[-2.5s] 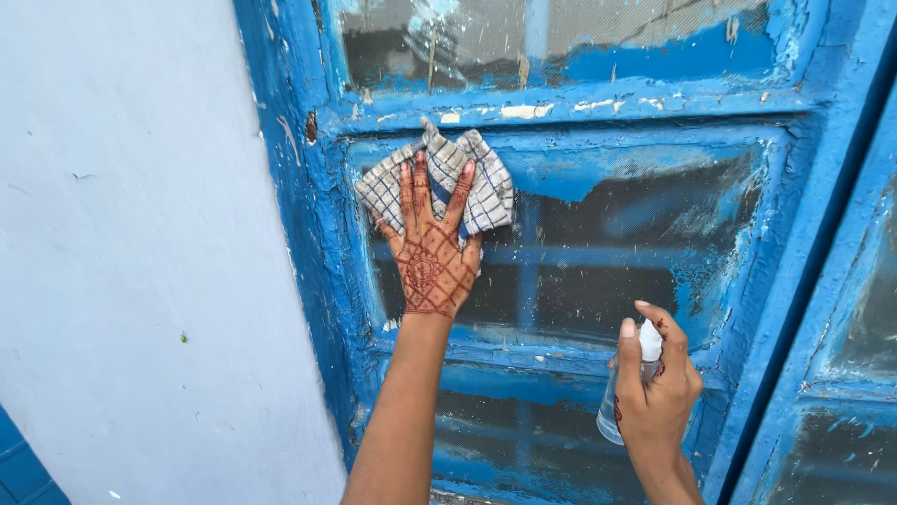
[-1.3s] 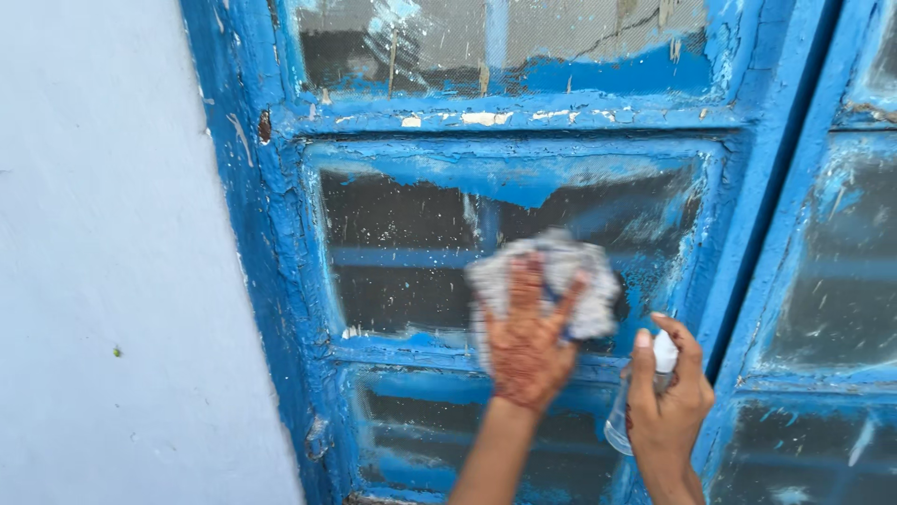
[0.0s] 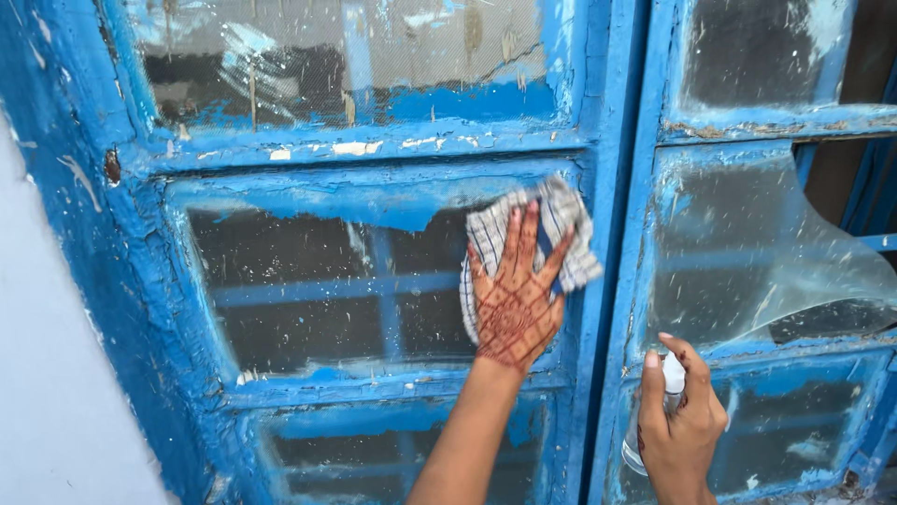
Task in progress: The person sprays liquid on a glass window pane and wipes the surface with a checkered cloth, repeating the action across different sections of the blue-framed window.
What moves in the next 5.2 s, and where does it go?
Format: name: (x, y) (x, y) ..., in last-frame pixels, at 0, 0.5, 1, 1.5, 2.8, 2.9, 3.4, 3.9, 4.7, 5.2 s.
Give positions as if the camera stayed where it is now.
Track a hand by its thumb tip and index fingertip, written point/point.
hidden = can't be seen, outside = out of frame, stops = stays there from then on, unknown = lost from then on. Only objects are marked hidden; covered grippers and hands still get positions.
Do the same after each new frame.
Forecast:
white checkered cloth: (530, 252) (409, 310) (431, 297) (225, 276) (235, 353) (306, 348) (511, 326) (381, 212) (358, 280) (409, 332)
small clear spray bottle with white nozzle: (659, 407) (606, 395) (591, 390) (560, 402) (563, 402) (569, 407) (637, 413) (553, 405) (556, 412) (644, 426)
left hand: (561, 296)/(573, 226) (412, 351)/(446, 305) (462, 332)/(471, 279) (274, 311)/(250, 252) (262, 400)/(271, 335) (321, 385)/(338, 333) (516, 344)/(558, 310) (389, 246)/(416, 192) (403, 308)/(384, 258) (428, 367)/(439, 316)
right hand: (652, 358)/(670, 336) (596, 351)/(609, 325) (585, 343)/(598, 319) (551, 357)/(564, 333) (555, 358)/(571, 333) (561, 359)/(575, 334) (628, 361)/(644, 337) (545, 358)/(557, 333) (546, 368)/(560, 345) (639, 376)/(655, 356)

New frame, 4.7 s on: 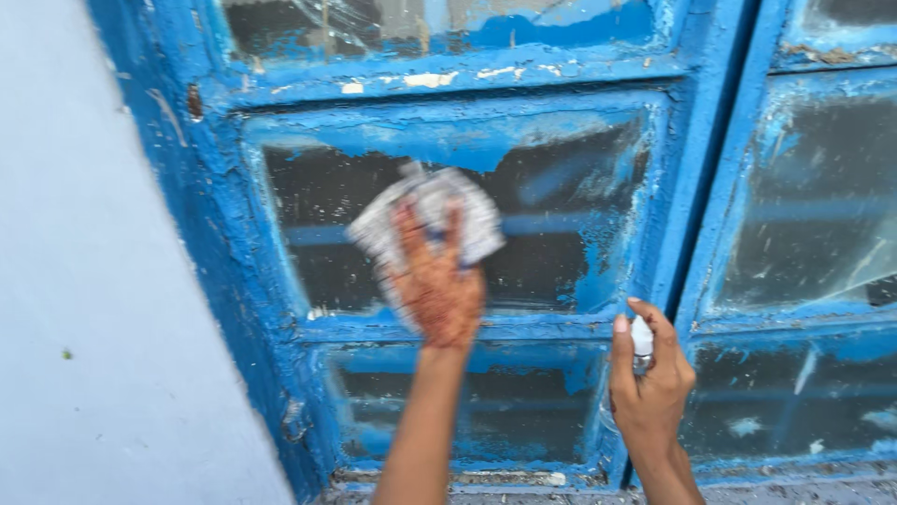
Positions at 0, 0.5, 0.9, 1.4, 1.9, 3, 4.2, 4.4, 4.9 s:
white checkered cloth: (426, 231) (475, 285) (441, 267) (419, 291) (451, 341) (578, 177) (565, 310) (580, 221) (482, 172)
small clear spray bottle with white nozzle: (632, 368) (728, 387) (704, 383) (622, 371) (592, 384) (744, 392) (734, 407) (708, 405) (661, 371)
left hand: (469, 261)/(453, 209) (492, 320)/(506, 269) (407, 301)/(420, 249) (450, 335)/(448, 281) (485, 368)/(474, 315) (624, 230)/(636, 159) (593, 346)/(612, 290) (603, 267)/(631, 203) (503, 215)/(522, 141)
right hand: (623, 324)/(639, 302) (725, 337)/(746, 316) (701, 336)/(715, 314) (613, 325)/(627, 302) (582, 337)/(594, 314) (729, 346)/(745, 321) (722, 364)/(735, 340) (692, 362)/(704, 339) (650, 325)/(665, 304)

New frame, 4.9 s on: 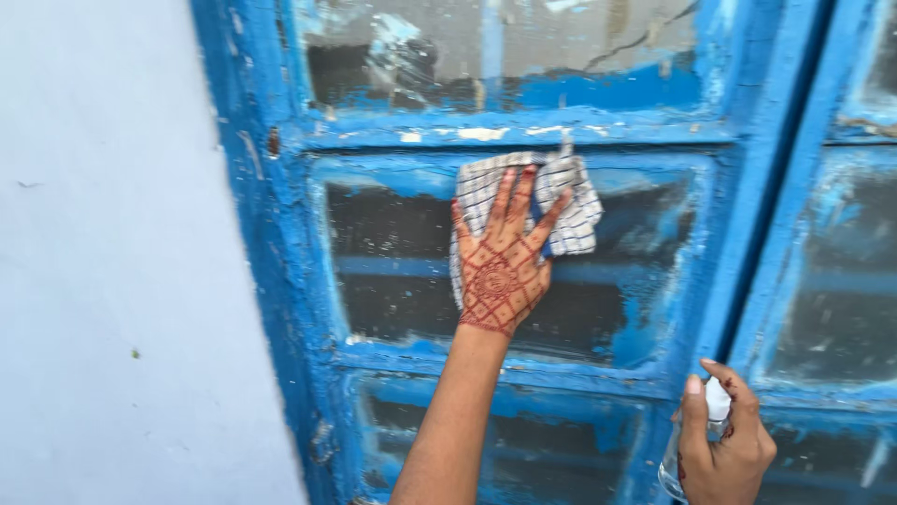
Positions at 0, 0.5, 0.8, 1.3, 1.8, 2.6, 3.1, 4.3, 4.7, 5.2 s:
white checkered cloth: (524, 213) (360, 263) (368, 312) (519, 331) (531, 340) (566, 330) (591, 300) (475, 264) (409, 253) (396, 318)
small clear spray bottle with white nozzle: (699, 433) (539, 415) (549, 424) (686, 471) (753, 459) (784, 465) (847, 495) (684, 411) (668, 389) (656, 429)
left hand: (542, 256)/(566, 187) (398, 308)/(381, 244) (409, 350)/(389, 292) (564, 372)/(556, 311) (559, 383)/(558, 329) (594, 372)/(613, 319) (614, 343)/(655, 285) (510, 318)/(515, 252) (457, 298)/(441, 236) (437, 343)/(415, 287)
right hand: (689, 383)/(707, 363) (533, 376)/(548, 354) (547, 382)/(564, 362) (687, 421)/(709, 401) (749, 406)/(774, 386) (784, 407)/(808, 385) (843, 438)/(870, 419) (672, 362)/(686, 339) (657, 335)/(670, 312) (645, 376)/(660, 354)

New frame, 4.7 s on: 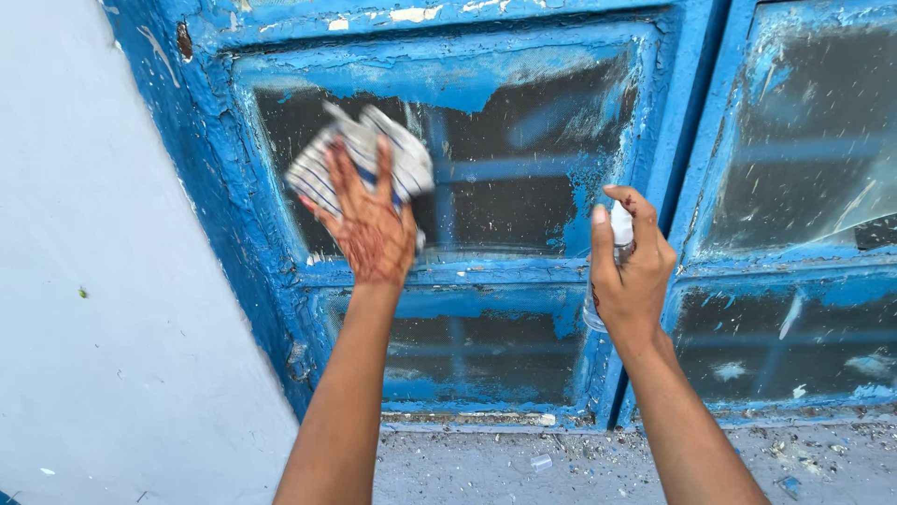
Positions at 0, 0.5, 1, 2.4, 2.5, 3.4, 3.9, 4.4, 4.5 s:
white checkered cloth: (360, 166) (356, 235) (306, 192) (474, 251) (407, 244) (432, 249) (443, 236) (527, 122) (573, 177)
small clear spray bottle with white nozzle: (612, 261) (603, 299) (594, 306) (610, 309) (610, 309) (641, 304) (605, 298) (749, 305) (741, 298)
left hand: (415, 209)/(391, 144) (400, 256)/(371, 201) (356, 216)/(319, 163) (486, 291)/(514, 245) (428, 286)/(438, 233) (425, 284)/(419, 237) (479, 258)/(468, 211) (571, 162)/(574, 92) (596, 219)/(622, 159)
right hand: (602, 212)/(614, 190) (593, 254)/(606, 232) (586, 264)/(602, 240) (600, 270)/(614, 246) (599, 269)/(611, 245) (635, 260)/(651, 237) (601, 255)/(614, 234) (746, 253)/(768, 230) (740, 250)/(759, 228)

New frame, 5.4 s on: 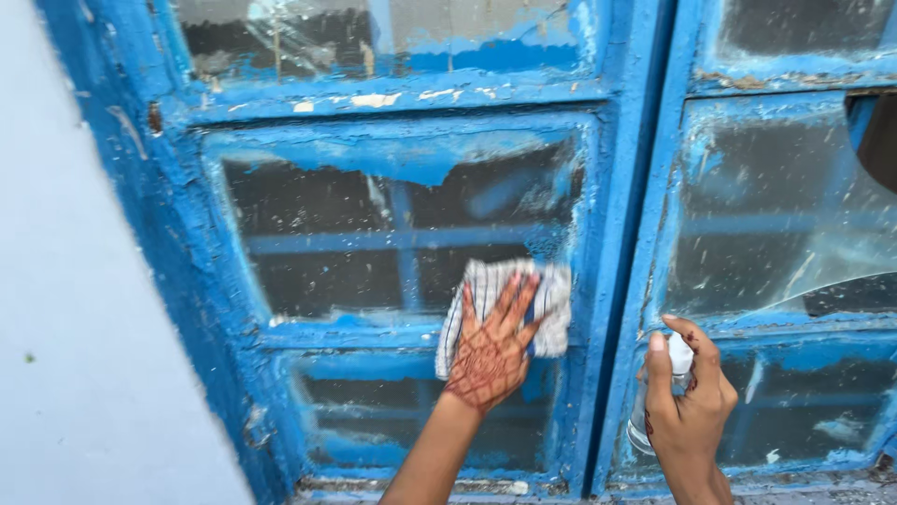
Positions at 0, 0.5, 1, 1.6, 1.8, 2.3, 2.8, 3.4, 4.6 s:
white checkered cloth: (505, 309) (282, 307) (403, 237) (420, 176) (544, 213) (478, 336) (295, 316) (302, 317) (494, 308)
small clear spray bottle with white nozzle: (663, 390) (642, 391) (636, 395) (632, 385) (658, 392) (632, 392) (514, 357) (520, 380) outside
left hand: (518, 343)/(541, 301) (322, 322)/(301, 277) (409, 277)/(439, 225) (475, 201)/(450, 141) (581, 254)/(587, 186) (487, 371)/(519, 332) (329, 350)/(320, 293) (349, 350)/(330, 295) (530, 352)/(544, 294)
right hand: (656, 342)/(671, 319) (638, 343)/(653, 319) (634, 348)/(649, 325) (630, 345)/(645, 326) (658, 348)/(676, 330) (631, 336)/(645, 315) (503, 313)/(525, 291) (512, 341)/(539, 320) (551, 496)/(569, 481)

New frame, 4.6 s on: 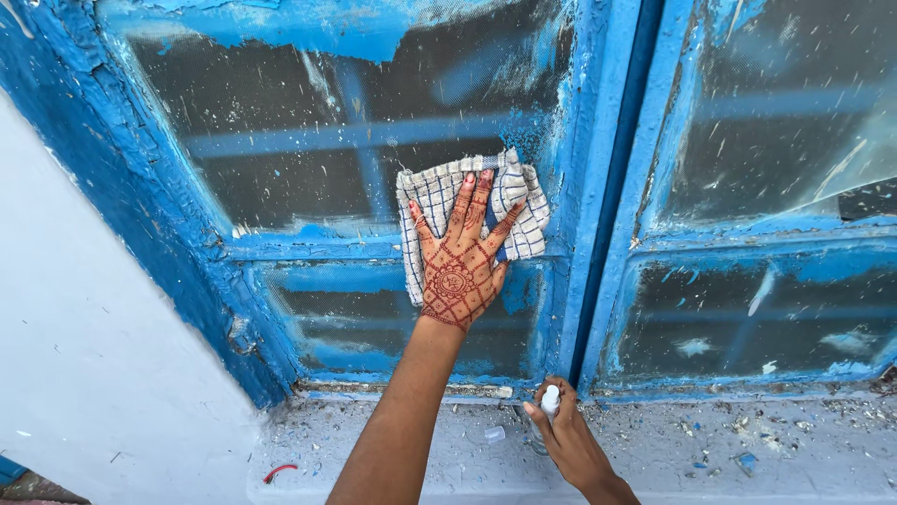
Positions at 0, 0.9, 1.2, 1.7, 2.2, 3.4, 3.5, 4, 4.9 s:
white checkered cloth: (469, 217) (400, 210) (451, 194) (343, 130) (349, 122) (259, 158) (308, 133) (495, 125) (327, 131)
small clear spray bottle with white nozzle: (547, 418) (521, 408) (521, 408) (521, 408) (521, 408) (521, 408) (521, 408) (521, 408) hidden
left hand: (509, 264)/(524, 200) (392, 201)/(388, 140) (314, 173)/(292, 113) (278, 207)/(237, 137) (244, 219)/(161, 165) (245, 236)/(159, 172) (246, 235)/(161, 171) (245, 235)/(163, 170) (246, 213)/(167, 148)
right hand: (530, 401)/(551, 387) (374, 242)/(393, 169) (443, 200)/(435, 151) (278, 168)/(295, 85) (294, 160)/(273, 87) (248, 216)/(182, 163) (281, 193)/(227, 129) (452, 179)/(439, 111) (306, 192)/(242, 128)

